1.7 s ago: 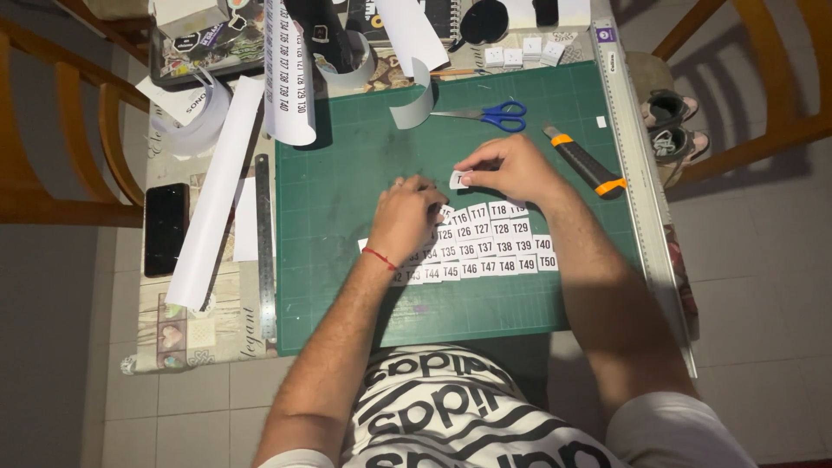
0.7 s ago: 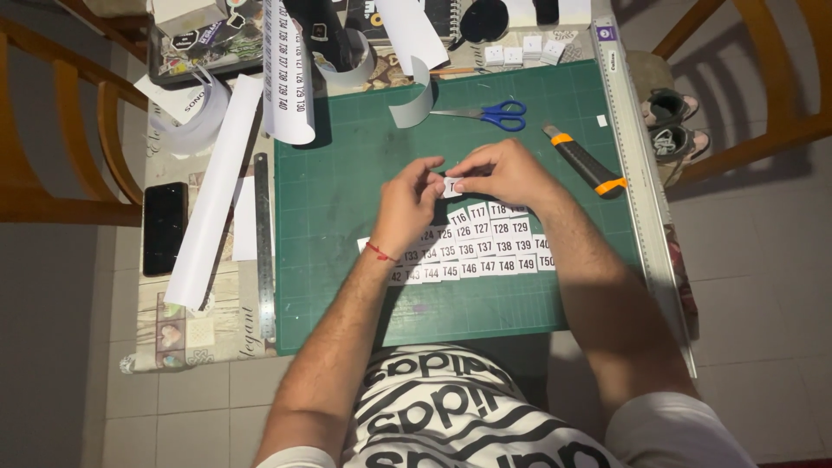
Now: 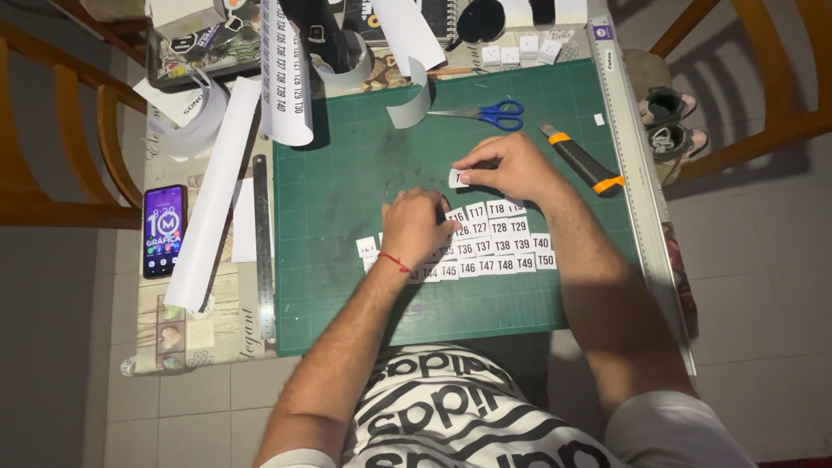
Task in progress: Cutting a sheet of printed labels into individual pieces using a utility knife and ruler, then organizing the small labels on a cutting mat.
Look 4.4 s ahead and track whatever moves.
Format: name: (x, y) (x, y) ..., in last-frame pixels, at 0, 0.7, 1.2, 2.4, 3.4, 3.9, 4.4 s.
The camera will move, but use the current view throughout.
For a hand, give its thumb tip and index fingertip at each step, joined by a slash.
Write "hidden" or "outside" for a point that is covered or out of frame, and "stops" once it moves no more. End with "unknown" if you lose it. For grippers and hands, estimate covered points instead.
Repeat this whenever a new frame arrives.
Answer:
small stack of white labels: (458, 178) (453, 187) (453, 186) (472, 167) (463, 175) (494, 137) (501, 129)
white label T16: (455, 216) (443, 190) hidden hidden hidden hidden hidden
white label T17: (476, 211) (476, 211) (476, 211) (477, 207) (456, 171) hidden hidden
white label T18: (497, 208) (497, 208) (497, 208) (497, 208) (497, 208) (513, 186) (522, 182)
left hand: (456, 227)/(445, 218) (442, 192)/(442, 186) (443, 184)/(446, 175) (470, 208)/(467, 206) (451, 169)/(451, 150) (511, 194)/(510, 175) (508, 180)/(515, 178)
right hand: (461, 182)/(456, 163) (456, 190)/(451, 172) (453, 190)/(450, 171) (473, 171)/(472, 153) (463, 182)/(461, 159) (492, 144)/(496, 120) (501, 133)/(504, 112)

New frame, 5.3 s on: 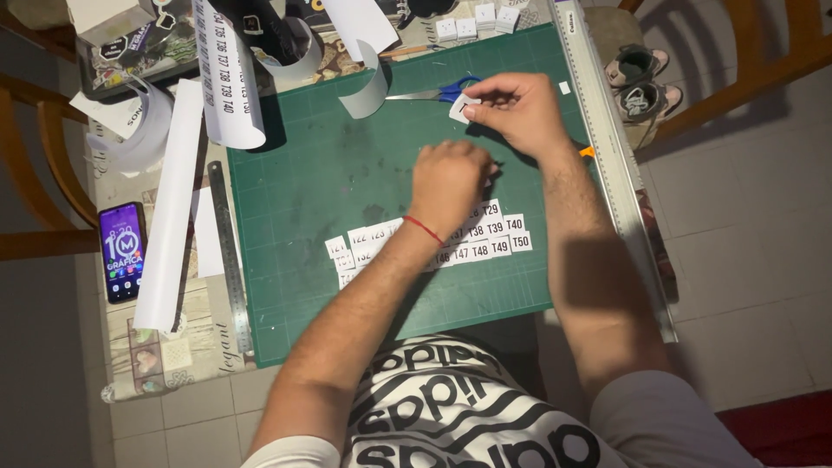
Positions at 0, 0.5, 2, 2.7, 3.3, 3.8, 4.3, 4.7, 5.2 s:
small stack of white labels: (463, 109) (464, 108) (449, 124) (451, 128) (450, 133) (434, 149) (439, 141) (439, 143) (435, 148)
white label T18: hidden hidden (462, 193) (462, 193) (437, 164) (426, 145) hidden hidden hidden
white label T19: hidden hidden (400, 129) (401, 133) (401, 133) (403, 134) (405, 136) (405, 136) (426, 146)
white label T30: hidden (506, 198) (461, 202) stops
left hand: (493, 168)/(480, 171) (499, 213)/(505, 196) (386, 141)/(396, 134) (451, 173)/(448, 161) (430, 158)/(430, 162) (419, 141)/(423, 118) (393, 135)/(408, 122) (396, 138)/(402, 134) (423, 143)/(422, 111)
right hand: (463, 114)/(464, 92) (464, 111)/(465, 90) (449, 129)/(448, 111) (450, 133)/(448, 114) (449, 136)/(447, 117) (433, 156)/(430, 130) (441, 146)/(438, 123) (440, 146)/(437, 123) (436, 153)/(432, 132)

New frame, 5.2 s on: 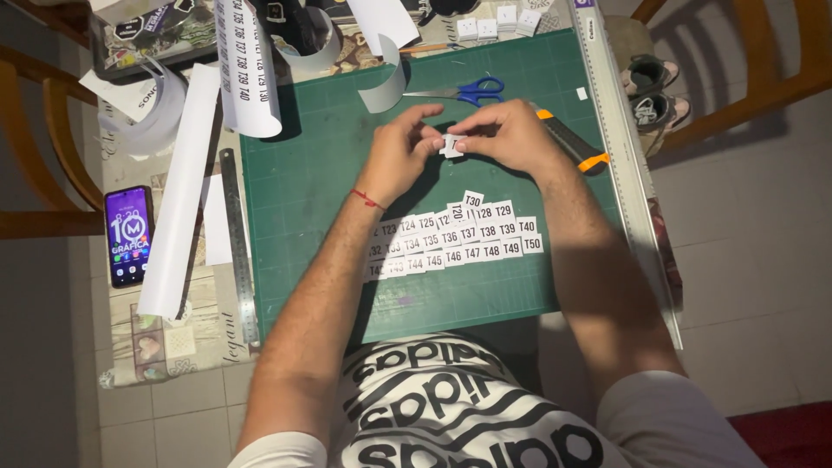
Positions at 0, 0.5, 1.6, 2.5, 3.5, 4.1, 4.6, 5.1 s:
small stack of white labels: (452, 146) (458, 143) (441, 161) (440, 182) (442, 186) (442, 183) (454, 151) (471, 156)
white label T20: (458, 213) (458, 213) (417, 161) hidden hidden hidden hidden hidden
left hand: (441, 140)/(442, 108) (457, 179)/(449, 171) (408, 164)/(407, 152) (447, 200)/(448, 159) (439, 195)/(442, 171) (442, 193)/(443, 172) (362, 215)/(362, 195) (341, 250)/(337, 238)
right hand: (454, 151)/(451, 129) (458, 149)/(456, 130) (442, 167)/(440, 145) (442, 189)/(454, 145) (437, 182)/(449, 153) (442, 187)/(442, 153) (456, 154)/(456, 132) (473, 159)/(477, 139)

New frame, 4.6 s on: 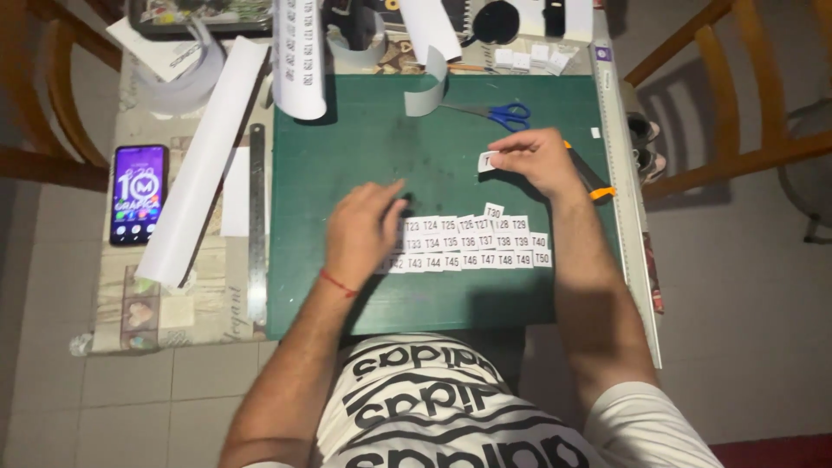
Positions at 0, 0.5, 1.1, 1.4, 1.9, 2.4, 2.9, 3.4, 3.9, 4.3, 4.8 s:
small stack of white labels: (487, 161) (503, 168) (507, 176) (506, 179) (443, 219) (441, 292) (432, 302) (426, 305) stops
white label T21: (374, 228) (369, 229) (370, 216) (408, 199) (435, 220) hidden hidden hidden hidden hidden hidden
white label T22: hidden (392, 228) (392, 228) (392, 228) (392, 228) (392, 227) (394, 254) hidden hidden hidden hidden
left hand: (402, 204)/(404, 185) (366, 237)/(364, 225) (368, 216)/(365, 213) (401, 198)/(406, 183) (437, 221)/(439, 191) (387, 233)/(387, 224) (393, 268)/(397, 262) (419, 314)/(424, 301) (415, 303)/(417, 295) (408, 232)/(405, 226) (399, 228)/(400, 221)
right hand: (489, 163)/(492, 144) (505, 171)/(511, 153) (510, 177)/(517, 163) (507, 180)/(514, 166) (447, 221)/(449, 202) (444, 295)/(447, 283) (436, 302)/(436, 298) (433, 303)/(429, 298) (435, 307)/(427, 310) stops

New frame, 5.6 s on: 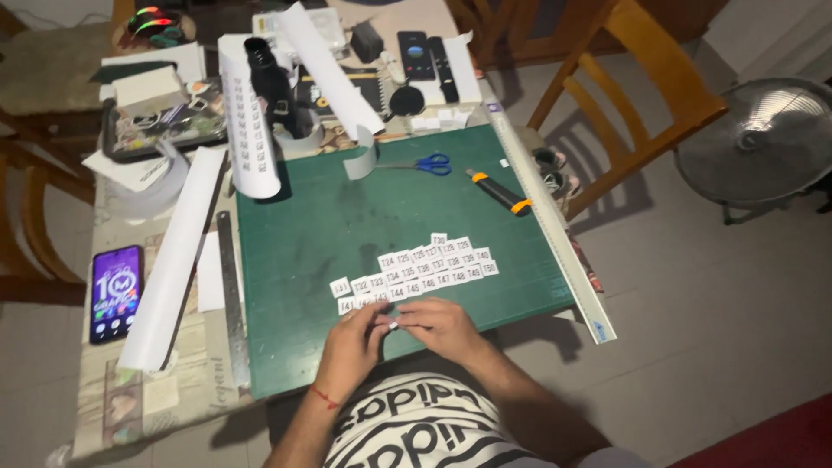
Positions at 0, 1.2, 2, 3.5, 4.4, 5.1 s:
white label T24: (387, 263) (372, 270) hidden hidden hidden hidden
white label T25: (403, 259) (403, 259) (403, 259) (371, 264) (390, 311) hidden
white label T35: (408, 274) (408, 274) (408, 274) (369, 273) (362, 283) (362, 283)
left hand: (386, 325)/(389, 305) (370, 281)/(372, 274) (382, 330)/(391, 314) (369, 270)/(364, 267) (384, 320)/(389, 313) (417, 260)/(407, 249)

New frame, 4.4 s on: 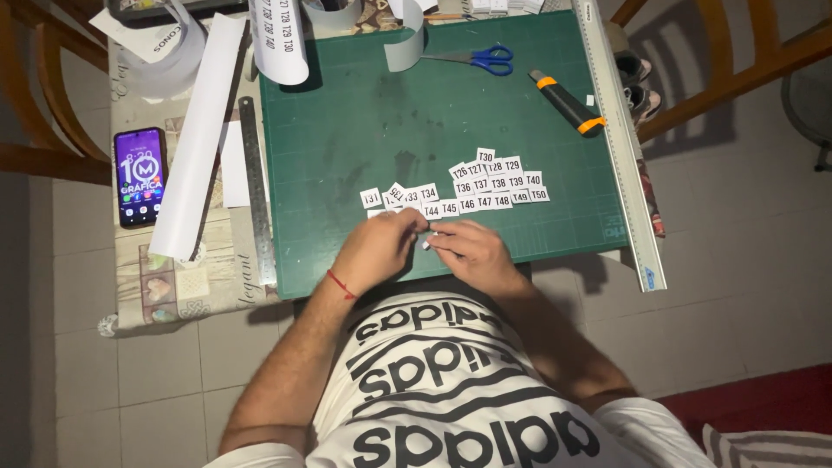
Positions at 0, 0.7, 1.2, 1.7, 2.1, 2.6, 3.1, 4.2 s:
white label T26: (459, 172) (461, 169) (442, 164) hidden hidden hidden hidden hidden
left hand: (415, 236)/(422, 230) (458, 173)/(448, 160) (433, 171)/(430, 168) (417, 242)/(426, 234) (420, 247)/(427, 223) (415, 248)/(427, 228) (481, 178)/(463, 166) (424, 246)/(429, 242)

